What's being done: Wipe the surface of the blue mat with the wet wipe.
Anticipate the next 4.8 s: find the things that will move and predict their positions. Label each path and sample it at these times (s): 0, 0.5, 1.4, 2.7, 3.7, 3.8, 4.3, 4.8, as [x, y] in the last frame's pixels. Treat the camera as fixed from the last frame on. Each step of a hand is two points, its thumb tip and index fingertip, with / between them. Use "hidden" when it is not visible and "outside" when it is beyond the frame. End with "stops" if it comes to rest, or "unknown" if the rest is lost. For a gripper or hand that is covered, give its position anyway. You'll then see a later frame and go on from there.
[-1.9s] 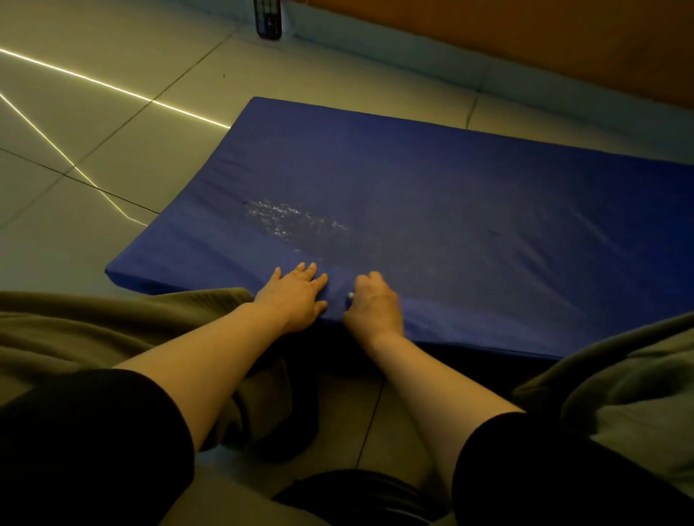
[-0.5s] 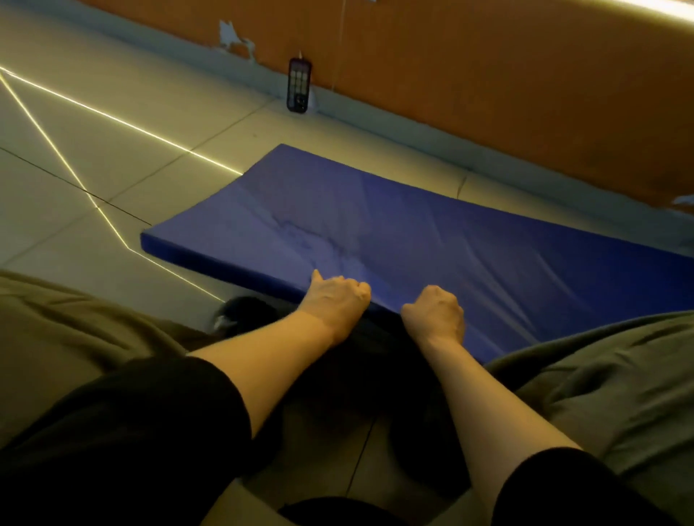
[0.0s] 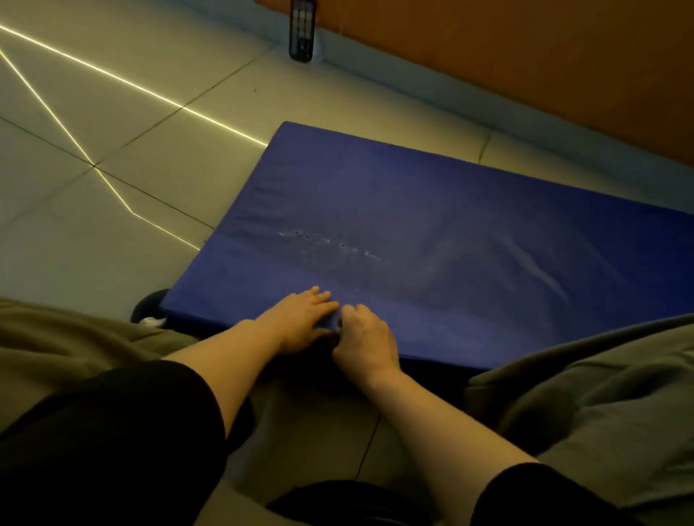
blue padded mat: [450, 260] [432, 265] stops
crumpled white wet wipe: [339, 322] [320, 325] [330, 295] [391, 253] [382, 235] [383, 235] [385, 219] [387, 211]
left hand: [331, 327]/[339, 295] [308, 311]/[313, 283] [324, 291]/[319, 256] [322, 302]/[332, 236] [328, 289]/[332, 240] [334, 266]/[331, 234] [328, 262]/[335, 208] [330, 260]/[338, 205]
right hand: [341, 333]/[346, 320] [327, 327]/[329, 318] [331, 297]/[333, 293] [394, 255]/[396, 253] [380, 239]/[387, 234] [383, 236]/[389, 235] [384, 223]/[389, 219] [387, 213]/[391, 212]

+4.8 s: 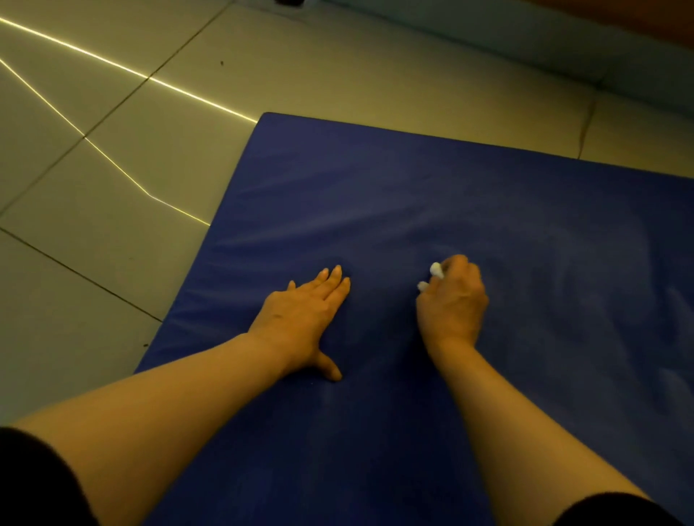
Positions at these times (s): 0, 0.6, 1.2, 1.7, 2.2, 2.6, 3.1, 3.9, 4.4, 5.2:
crumpled white wet wipe: [436, 271] [362, 264] [375, 237] [371, 220] [374, 202] [380, 186] [370, 170] [408, 142] [392, 127] [395, 124]
left hand: [343, 374]/[353, 269] [348, 315]/[358, 221] [350, 320]/[362, 222] [360, 255]/[362, 200] [359, 265]/[358, 182] [360, 263]/[362, 182] [357, 219]/[351, 154] [357, 226]/[354, 153] [351, 198]/[346, 134] [334, 202]/[314, 138]
right hand: [435, 275]/[443, 273] [367, 263]/[369, 263] [379, 235]/[383, 236] [376, 220]/[379, 221] [380, 199]/[381, 203] [383, 184]/[385, 193] [376, 169]/[377, 174] [408, 141]/[414, 141] [395, 127]/[400, 126] [400, 124]/[400, 125]

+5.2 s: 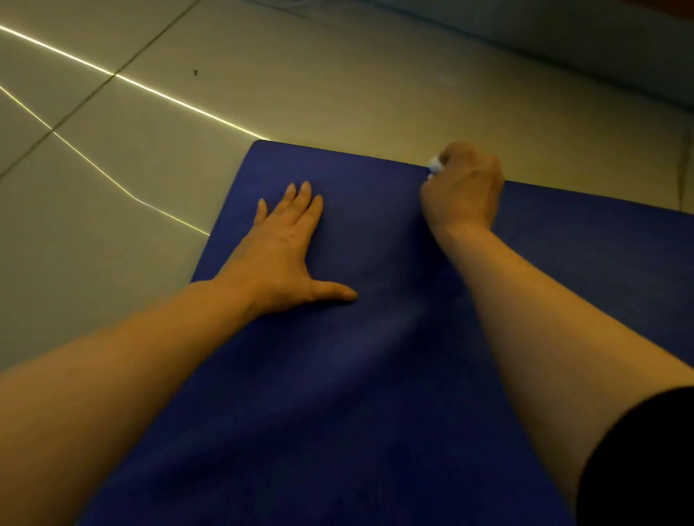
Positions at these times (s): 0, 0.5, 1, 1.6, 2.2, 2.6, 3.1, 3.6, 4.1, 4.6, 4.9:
crumpled white wet wipe: [436, 166] [439, 185] [419, 206] [340, 249] [333, 280] [388, 284] [389, 299] [381, 310] [415, 316] [416, 347] [308, 416]
left hand: [357, 292]/[323, 188] [358, 292]/[322, 186] [356, 284]/[318, 190] [308, 363]/[288, 248] [306, 356]/[286, 246] [306, 355]/[286, 246] [306, 353]/[285, 246] [283, 445]/[262, 314] [278, 469]/[262, 325] stops
right hand: [445, 168]/[443, 167] [449, 194]/[442, 195] [431, 207]/[431, 199] [351, 254]/[349, 241] [311, 316]/[317, 296] [371, 307]/[372, 298] [398, 302]/[401, 290] [390, 320]/[392, 302] [429, 328]/[425, 312] [429, 363]/[426, 362] [330, 454]/[326, 444]

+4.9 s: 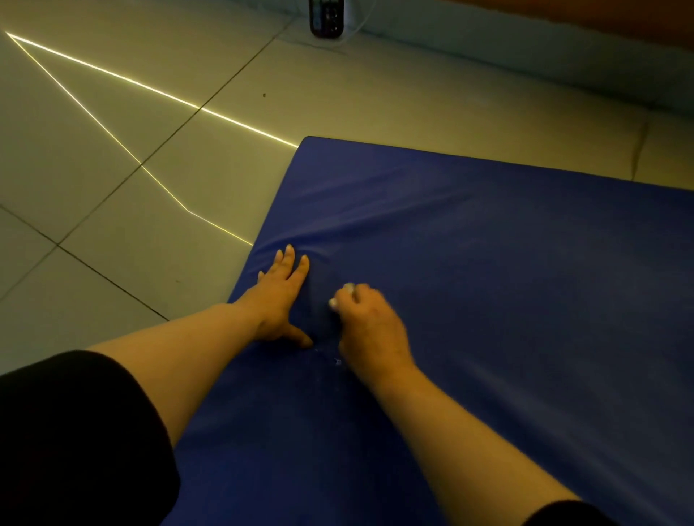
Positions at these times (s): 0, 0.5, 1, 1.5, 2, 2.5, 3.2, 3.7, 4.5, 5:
crumpled white wet wipe: [336, 302] [322, 319] [330, 332] [327, 364] [319, 383] [313, 414] [338, 451] [314, 502] outside outside
left hand: [316, 340]/[306, 251] [313, 339]/[304, 250] [313, 372]/[294, 318] [312, 402]/[290, 339] [309, 413]/[291, 351] [304, 448]/[283, 379] [285, 521]/[264, 434] outside/[249, 478] outside/[241, 499] outside/[243, 497]
right hand: [349, 330]/[347, 316] [331, 352]/[326, 334] [323, 355]/[330, 338] [333, 370]/[333, 367] [324, 389]/[324, 386] [324, 415]/[323, 411] [347, 460]/[350, 436] [325, 512]/[330, 495] outside outside

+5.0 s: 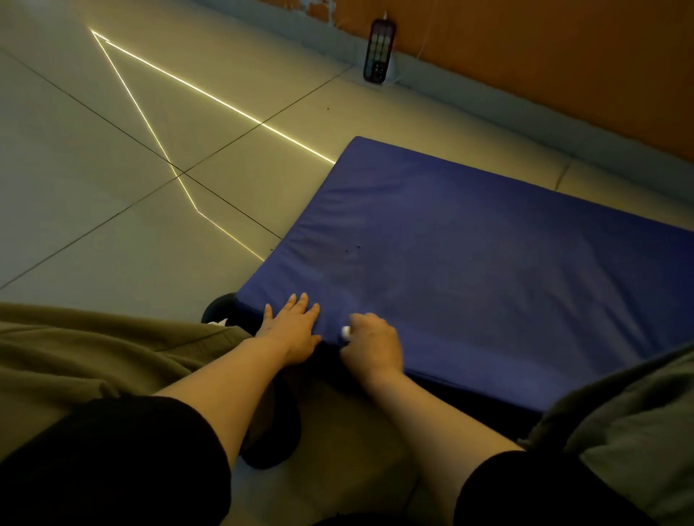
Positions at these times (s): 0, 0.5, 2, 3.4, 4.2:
crumpled white wet wipe: [347, 333] [310, 328] [303, 288] [330, 251] [388, 221]
left hand: [319, 332]/[316, 297] [288, 321]/[287, 292] [295, 299]/[289, 272] [308, 300]/[302, 258] [330, 273]/[328, 221]
right hand: [350, 332]/[356, 338] [315, 328]/[318, 331] [306, 304]/[306, 306] [336, 254]/[334, 252] [388, 225]/[389, 223]

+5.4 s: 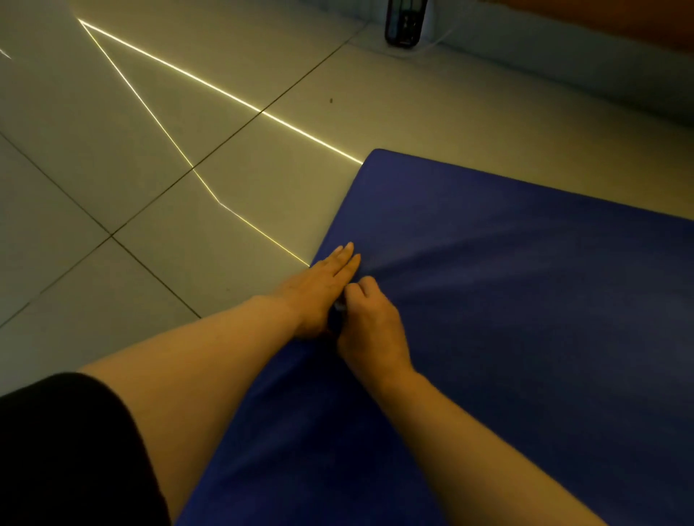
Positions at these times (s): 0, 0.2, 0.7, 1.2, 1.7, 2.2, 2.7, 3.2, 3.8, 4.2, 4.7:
crumpled white wet wipe: [340, 307] [439, 251] [439, 240] [426, 223] [429, 205] [445, 189] [467, 166] [420, 164] [375, 149] [393, 186] [380, 204]
left hand: [345, 335]/[360, 244] [349, 355]/[361, 246] [351, 351]/[362, 244] [376, 277]/[384, 200] [374, 278]/[385, 194] [394, 239]/[385, 182] [391, 250]/[385, 169] [394, 242]/[361, 177] [396, 240]/[362, 177] [393, 237]/[360, 178] [383, 269]/[342, 211]
right hand: [345, 317]/[345, 310] [446, 252]/[446, 253] [444, 237]/[445, 239] [433, 218]/[432, 219] [434, 205]/[435, 201] [453, 184]/[453, 188] [471, 163]/[470, 166] [427, 159]/[425, 166] [383, 144]/[377, 149] [399, 186]/[394, 189] [380, 201]/[382, 206]

